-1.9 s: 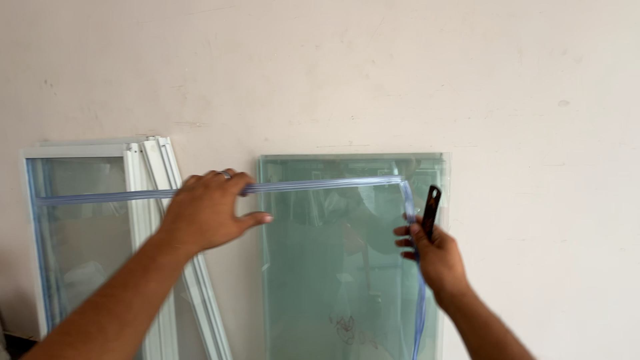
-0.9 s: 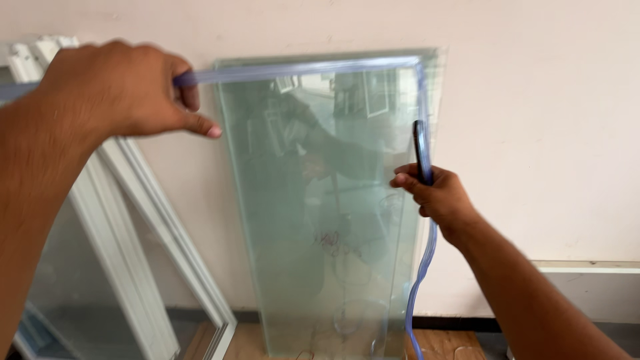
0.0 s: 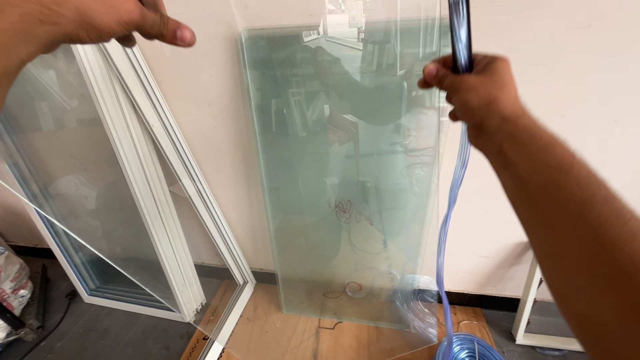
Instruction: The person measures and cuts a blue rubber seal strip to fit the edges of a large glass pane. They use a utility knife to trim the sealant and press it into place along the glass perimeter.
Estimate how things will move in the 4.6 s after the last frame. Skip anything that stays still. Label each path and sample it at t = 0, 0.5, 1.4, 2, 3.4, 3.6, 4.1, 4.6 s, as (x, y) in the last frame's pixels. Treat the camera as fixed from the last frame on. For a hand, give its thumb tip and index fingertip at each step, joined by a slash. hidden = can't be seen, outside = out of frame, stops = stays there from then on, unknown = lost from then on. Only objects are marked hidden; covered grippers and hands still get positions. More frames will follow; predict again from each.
large clear glass pane: (245, 135) (225, 152) outside outside outside outside outside outside
blue rubber seal strip: (461, 160) (459, 137) (208, 279) outside outside outside outside outside
black and yellow utility knife: (461, 38) (445, 12) (21, 175) hidden outside outside outside outside
left hand: (192, 42)/(159, 30) (141, 65)/(105, 65) outside outside outside outside outside outside
right hand: (428, 71)/(431, 79) (419, 21)/(426, 33) (15, 207)/(29, 195) outside outside outside outside outside

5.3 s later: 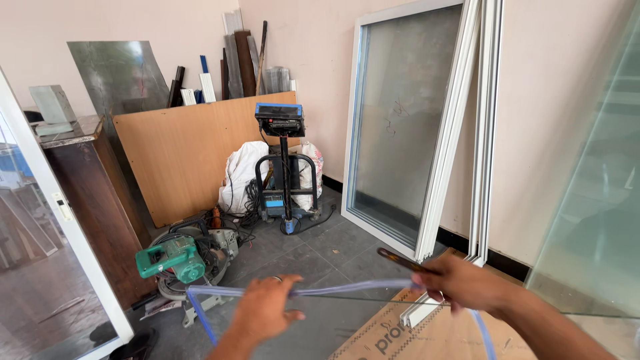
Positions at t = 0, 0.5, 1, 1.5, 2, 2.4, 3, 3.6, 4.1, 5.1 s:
large clear glass pane: (375, 330) (403, 334) (427, 340) (451, 352) (442, 337) (420, 330) (407, 335) (414, 337) (420, 339) (478, 350)
blue rubber seal strip: (345, 288) (356, 285) (380, 310) (400, 289) (386, 288) (359, 284) (347, 286) (347, 288) (352, 285) (424, 312)
black and yellow utility knife: (407, 263) (402, 266) (474, 324) (464, 259) (461, 284) (458, 282) (459, 283) (461, 283) (459, 281) (497, 343)
left hand: (298, 320)/(295, 279) (318, 317)/(314, 279) (337, 318)/(324, 296) (372, 324)/(364, 291) (349, 311)/(342, 267) (251, 305)/(224, 257) (234, 309)/(228, 263) (235, 325)/(235, 269) (255, 333)/(259, 273) (398, 320)/(389, 281)
right hand: (413, 280)/(417, 297) (408, 276)/(416, 291) (484, 336)/(482, 352) (470, 269)/(474, 273) (467, 294)/(470, 291) (466, 292)/(468, 290) (469, 293)/(470, 290) (469, 290)/(470, 291) (467, 290)/(468, 287) (508, 357)/outside

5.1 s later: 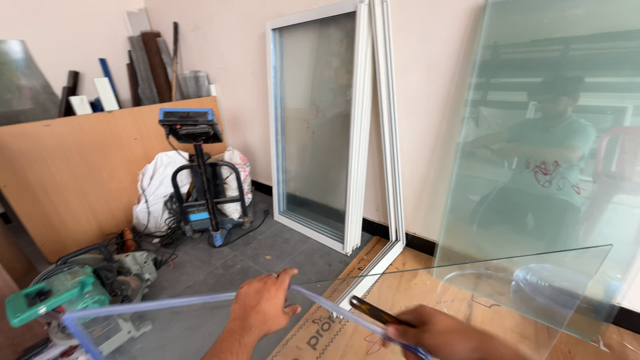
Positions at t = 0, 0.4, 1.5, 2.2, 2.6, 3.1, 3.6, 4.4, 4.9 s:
large clear glass pane: (370, 325) (373, 321) (366, 327) (360, 316) (361, 315) (360, 314) (366, 312) (370, 319) (380, 317)
blue rubber seal strip: (320, 299) (327, 272) (320, 268) (328, 269) (348, 271) (354, 261) (369, 268) (393, 267) (403, 269)
black and yellow utility knife: (380, 315) (394, 241) (380, 270) (385, 257) (454, 255) (445, 237) (459, 256) (505, 252) (491, 275)
left hand: (298, 312)/(290, 275) (295, 313)/(286, 285) (280, 289)/(281, 282) (299, 298)/(297, 254) (305, 292)/(298, 258) (320, 289)/(312, 255) (338, 289)/(334, 256) (362, 293)/(357, 261) (380, 289)/(373, 278)
right hand: (387, 325)/(388, 342) (407, 246)/(406, 247) (411, 280)/(409, 279) (385, 263)/(390, 270) (447, 269)/(454, 294) (448, 246)/(455, 262) (460, 268)/(469, 290) (508, 259)/(509, 261) (502, 285)/(507, 282)

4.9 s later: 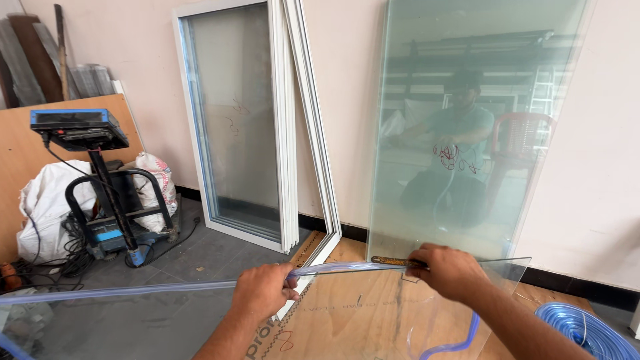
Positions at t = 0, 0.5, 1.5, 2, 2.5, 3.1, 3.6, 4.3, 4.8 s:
large clear glass pane: (300, 322) (285, 326) (266, 325) (284, 322) (289, 317) (267, 314) (262, 305) (296, 293) (294, 291)
blue rubber seal strip: (320, 269) (304, 267) (299, 273) (322, 267) (335, 257) (343, 261) (354, 266) (385, 258) (382, 254)
black and yellow utility knife: (400, 262) (373, 264) (399, 257) (414, 238) (434, 218) (442, 227) (476, 263) (462, 226) (470, 235)
left hand: (298, 294)/(291, 283) (276, 297)/(269, 291) (279, 298)/(267, 275) (298, 294)/(289, 270) (316, 293)/(302, 258) (331, 293)/(319, 258) (337, 288)/(329, 264) (363, 283)/(355, 267) (363, 279)/(354, 255)
right hand: (409, 270)/(414, 266) (389, 273)/(394, 273) (408, 265)/(417, 285) (424, 251)/(430, 262) (441, 230)/(441, 235) (449, 235)/(450, 240) (491, 278)/(490, 289) (479, 235)/(476, 236) (480, 245)/(478, 246)

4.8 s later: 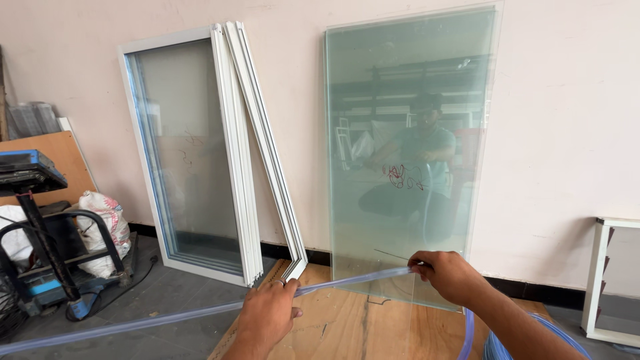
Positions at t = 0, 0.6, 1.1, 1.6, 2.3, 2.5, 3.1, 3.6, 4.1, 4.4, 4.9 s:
large clear glass pane: (225, 338) (241, 338) (253, 334) (264, 330) (289, 312) (305, 310) (311, 308) (327, 307) (327, 303) (322, 307) (302, 310)
blue rubber seal strip: (320, 286) (332, 285) (346, 281) (353, 276) (372, 272) (389, 270) (391, 271) (343, 285) (341, 284) (337, 284) (325, 282)
black and yellow utility knife: (404, 258) (403, 255) (402, 250) (407, 256) (408, 255) (409, 258) (409, 262) (413, 258) (408, 249) (402, 282) (397, 265)
left hand: (301, 315)/(292, 291) (325, 312)/(311, 294) (350, 308)/(333, 283) (353, 306)/(331, 289) (369, 301)/(352, 288) (386, 297)/(369, 272) (392, 296)/(376, 277) (402, 292)/(390, 275) (404, 291)/(391, 272) (396, 287)/(390, 268) (399, 288)/(389, 266)
right hand: (413, 268)/(414, 269) (409, 262)/(412, 265) (414, 258)/(413, 257) (416, 265)/(413, 265) (419, 262)/(416, 260) (421, 264)/(416, 259) (423, 267)/(416, 261) (423, 265)/(416, 262) (421, 265)/(415, 252) (421, 282)/(410, 260) (418, 278)/(407, 257)

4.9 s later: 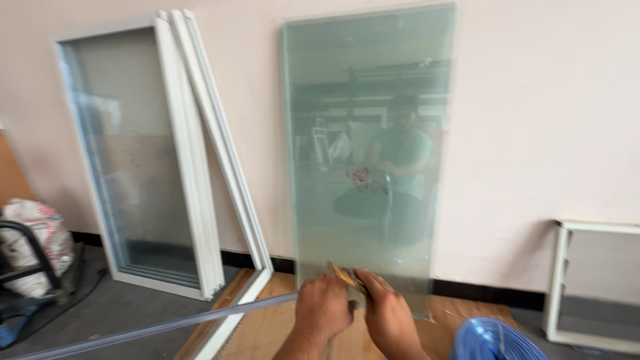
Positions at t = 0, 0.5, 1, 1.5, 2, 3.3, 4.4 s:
large clear glass pane: (240, 337) outside outside outside outside outside outside
blue rubber seal strip: (270, 302) (248, 307) (228, 314) (224, 317) (210, 320) (118, 338) (97, 344)
black and yellow utility knife: (350, 280) (346, 284) (349, 282) (338, 285) (337, 282) (342, 279) (348, 282)
left hand: (353, 306)/(342, 281) (255, 330)/(232, 288) (219, 350)/(210, 303) outside/(197, 312) outside/(181, 315) outside/(78, 335) outside

